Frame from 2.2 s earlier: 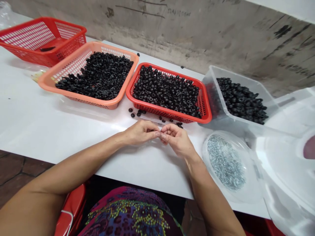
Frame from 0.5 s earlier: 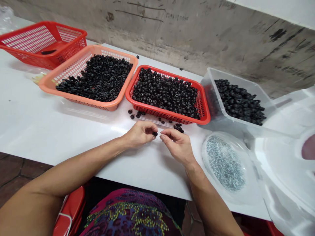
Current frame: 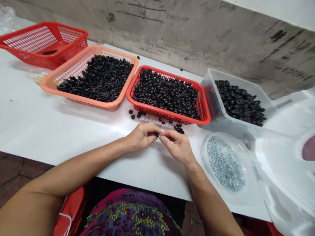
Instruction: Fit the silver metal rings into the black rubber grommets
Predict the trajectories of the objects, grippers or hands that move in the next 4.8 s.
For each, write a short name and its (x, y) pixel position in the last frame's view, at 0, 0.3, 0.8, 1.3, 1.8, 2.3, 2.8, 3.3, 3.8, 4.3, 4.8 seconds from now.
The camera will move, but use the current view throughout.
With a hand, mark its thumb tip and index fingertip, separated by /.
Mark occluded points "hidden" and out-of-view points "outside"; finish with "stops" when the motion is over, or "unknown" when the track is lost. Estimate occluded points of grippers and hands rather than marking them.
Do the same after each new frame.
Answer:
small black grommet insert: hidden hidden (178, 130) (171, 130) (167, 133) (164, 134) (161, 134) (162, 137) (158, 136) hidden hidden
left hand: (157, 136)/(162, 136) (159, 140)/(161, 140) (158, 132)/(158, 128) (157, 132)/(160, 128) (159, 135)/(161, 130) (160, 136)/(161, 133) (155, 135)/(162, 135) (157, 136)/(165, 138) (154, 135)/(160, 139) (160, 138)/(165, 139) (160, 139)/(171, 129)
right hand: (160, 137)/(159, 137) (157, 140)/(161, 142) (180, 129)/(177, 130) (173, 129)/(170, 129) (166, 133)/(164, 129) (165, 134)/(163, 133) (165, 136)/(161, 137) (163, 136)/(162, 138) (160, 137)/(159, 139) (163, 141)/(155, 134) (160, 138)/(156, 134)

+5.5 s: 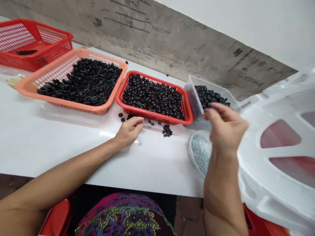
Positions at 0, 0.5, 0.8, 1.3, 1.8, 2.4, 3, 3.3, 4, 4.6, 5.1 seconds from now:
black rubber grommet: hidden hidden hidden hidden hidden hidden hidden hidden hidden (142, 127) (147, 133)
left hand: (143, 125)/(145, 123) (142, 123)/(144, 121) (140, 123)/(143, 120) (140, 124)/(144, 119) (140, 125)/(145, 123) (141, 126)/(145, 125) (138, 122)/(142, 121) (120, 120)/(126, 121) (139, 124)/(136, 126) (144, 128)/(143, 126) (148, 135)/(147, 132)
right hand: (208, 106)/(210, 100) (165, 130)/(162, 129) (161, 126)/(160, 126) (159, 125)/(159, 125) (163, 127)/(162, 126) (154, 131)/(151, 131) (157, 129)/(158, 130) (156, 132)/(155, 134) (152, 133)/(149, 136) (154, 129)/(152, 127) (151, 132)/(150, 127)

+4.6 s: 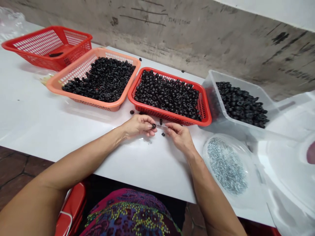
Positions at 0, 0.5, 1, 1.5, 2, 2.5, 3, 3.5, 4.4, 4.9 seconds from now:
black rubber grommet: (154, 126) (158, 133) (158, 133) (156, 129) (157, 129) (158, 131) (158, 132) (159, 132) (158, 134) (160, 135)
silver metal ring: (166, 127) (161, 131) (159, 131) hidden hidden hidden hidden hidden hidden hidden
left hand: (155, 128)/(154, 125) (160, 135)/(159, 132) (160, 136)/(159, 132) (158, 131)/(157, 127) (159, 132)/(158, 128) (160, 134)/(159, 131) (160, 135)/(160, 133) (159, 134)/(161, 132) (156, 134)/(160, 134) (159, 134)/(163, 135)
right hand: (166, 129)/(163, 127) (162, 132)/(161, 127) (160, 132)/(156, 129) (167, 130)/(163, 131) (163, 132)/(160, 131) (162, 132)/(162, 131) (162, 134)/(159, 133) (163, 133)/(161, 132) (159, 133)/(159, 136) (163, 138)/(155, 132)

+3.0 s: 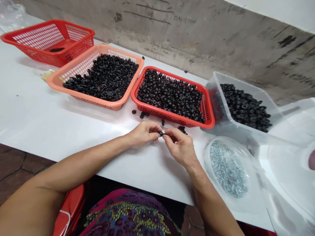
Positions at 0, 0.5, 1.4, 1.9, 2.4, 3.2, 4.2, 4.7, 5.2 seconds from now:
left hand: (162, 137)/(163, 134) (161, 136)/(164, 134) (158, 135)/(162, 136) (161, 136)/(166, 137) (161, 141)/(173, 133) (151, 120)/(153, 116) (137, 118)/(141, 117) (146, 120)/(147, 120) (150, 124)/(155, 121)
right hand: (165, 135)/(162, 135) (165, 134)/(164, 133) (162, 135)/(161, 137) (166, 140)/(158, 133) (164, 138)/(159, 135) (242, 106)/(250, 97) (170, 130)/(166, 128) (171, 131)/(164, 130) (164, 130)/(161, 132)

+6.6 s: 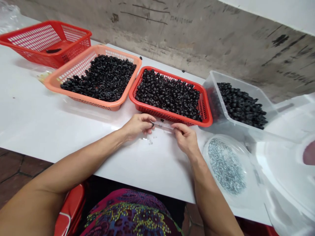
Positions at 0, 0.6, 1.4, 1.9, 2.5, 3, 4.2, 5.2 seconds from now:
black rubber grommet: (153, 125) (154, 127) (159, 134) (158, 133) (159, 133) (159, 133) (160, 136) (162, 138)
small black grommet insert: hidden hidden hidden (167, 132) (166, 132) (163, 133) (162, 137) hidden
left hand: (153, 126)/(156, 122) (157, 130)/(156, 125) (158, 138)/(159, 134) (159, 135)/(160, 132) (160, 134)/(160, 131) (159, 135)/(160, 133) (157, 137)/(159, 140) (160, 137)/(165, 139)
right hand: (174, 129)/(170, 127) (171, 130)/(167, 131) (161, 131)/(159, 134) (167, 130)/(166, 127) (167, 131)/(167, 130) (163, 135)/(164, 133) (162, 138)/(160, 140) (164, 141)/(156, 134)

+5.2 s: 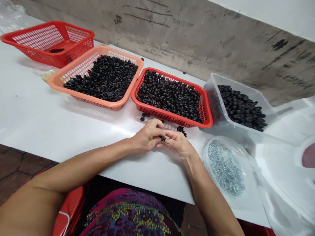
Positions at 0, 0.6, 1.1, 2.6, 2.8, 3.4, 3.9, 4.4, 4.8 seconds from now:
black rubber grommet: (163, 138) (164, 136) (236, 115) hidden hidden hidden hidden hidden hidden
black rubber grommet: hidden hidden hidden hidden hidden (145, 133) (150, 134) (158, 133) (160, 133)
left hand: (162, 137)/(166, 139) (164, 138)/(168, 133) (153, 119)/(153, 118) (144, 120)/(144, 119) (149, 120)/(149, 119) (144, 132)/(151, 131) (148, 134)/(151, 138) (158, 137)/(165, 135) (161, 136)/(165, 134)
right hand: (165, 141)/(158, 134) (166, 138)/(161, 133) (238, 114)/(242, 105) (176, 132)/(172, 130) (164, 135)/(157, 133) (160, 135)/(156, 139) (159, 136)/(156, 139) (160, 136)/(159, 140) (162, 136)/(162, 139)

